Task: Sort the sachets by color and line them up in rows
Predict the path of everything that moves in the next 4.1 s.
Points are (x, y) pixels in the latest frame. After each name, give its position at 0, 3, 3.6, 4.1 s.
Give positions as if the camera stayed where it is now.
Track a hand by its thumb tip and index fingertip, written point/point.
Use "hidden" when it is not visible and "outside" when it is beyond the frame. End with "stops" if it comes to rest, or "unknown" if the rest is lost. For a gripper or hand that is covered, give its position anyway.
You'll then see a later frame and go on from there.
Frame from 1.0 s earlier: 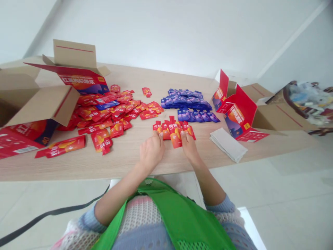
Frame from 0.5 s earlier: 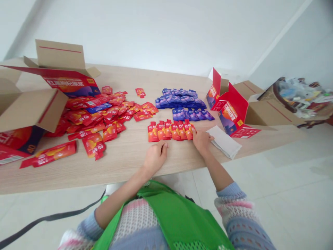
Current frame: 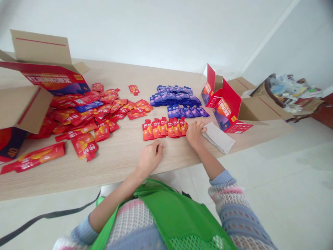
red sachet: (85, 147) (112, 148) (145, 150) (194, 127)
left hand: (161, 145)/(164, 148) (106, 155)/(91, 153) (140, 142)/(135, 143) (147, 127)/(145, 130)

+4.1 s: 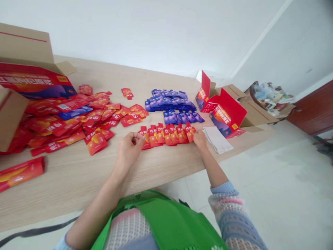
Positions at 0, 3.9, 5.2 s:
red sachet: (191, 133) (185, 136) (185, 136)
red sachet: (22, 173) (189, 134) (193, 137)
left hand: (145, 137)/(142, 140) (83, 128)/(85, 129) (119, 140)/(121, 143)
right hand: (195, 130)/(194, 133) (193, 135)/(196, 133) (150, 154)/(150, 153)

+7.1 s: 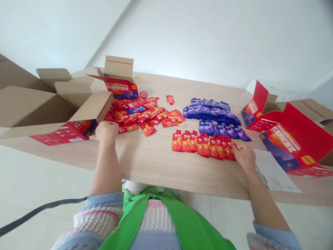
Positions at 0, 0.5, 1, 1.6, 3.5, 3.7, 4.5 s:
red sachet: (148, 128) (150, 130) (141, 139) (203, 146) hidden (243, 153) (243, 153)
red sachet: hidden hidden hidden hidden hidden (121, 122) (133, 119)
left hand: (115, 126)/(114, 126) (149, 123)/(127, 123) (139, 134)/(136, 138) (193, 146)/(192, 148) (120, 120)/(114, 124) (121, 113)/(115, 120) (126, 125)/(125, 123)
right hand: (234, 147)/(238, 154) (213, 137)/(219, 145) (199, 147)/(204, 154) (212, 143)/(202, 145) (220, 139)/(224, 144) (210, 139)/(215, 142) (207, 139)/(210, 143)

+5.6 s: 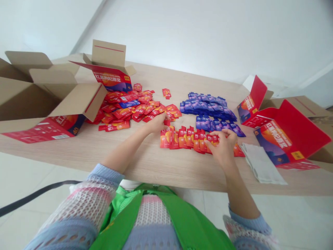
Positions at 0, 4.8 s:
red sachet: (166, 138) (155, 136)
red sachet: (117, 126) (124, 137)
left hand: (167, 129)/(167, 121) (111, 134)/(116, 133)

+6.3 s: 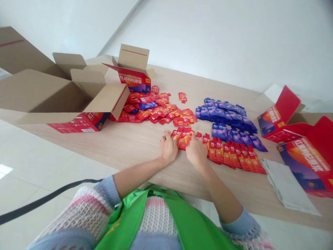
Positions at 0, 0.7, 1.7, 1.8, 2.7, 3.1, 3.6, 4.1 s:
red sachet: hidden hidden hidden hidden (190, 134) (203, 137) (204, 138) (194, 143)
left hand: (175, 138)/(169, 130) (179, 139)/(168, 130) (145, 120)/(142, 117) (143, 120)/(142, 118) (193, 141)/(197, 138) (205, 152)/(208, 147) (177, 125)/(175, 129) (172, 125)/(171, 129)
right hand: (192, 143)/(195, 134) (193, 144)/(188, 135) (205, 144)/(202, 140) (204, 144)/(201, 140) (201, 132)/(197, 134) (206, 132)/(205, 134) (211, 131)/(211, 127) (200, 137)/(205, 131)

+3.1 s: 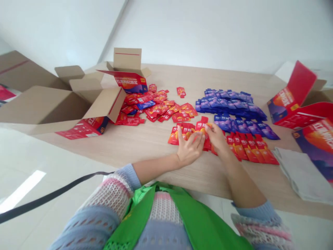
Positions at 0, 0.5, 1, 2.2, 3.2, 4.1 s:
red sachet: (202, 131) (204, 131) (195, 138) stops
red sachet: hidden hidden hidden (159, 112) (194, 144) hidden
left hand: (202, 146)/(206, 141) (173, 121)/(172, 126) (169, 122)/(169, 126) (161, 116)/(158, 109) (183, 145)/(188, 144) (193, 151)/(197, 143)
right hand: (203, 125)/(203, 127) (209, 124)/(210, 119) (199, 131)/(204, 124) (208, 132)/(209, 129) (191, 139)/(189, 144) unknown

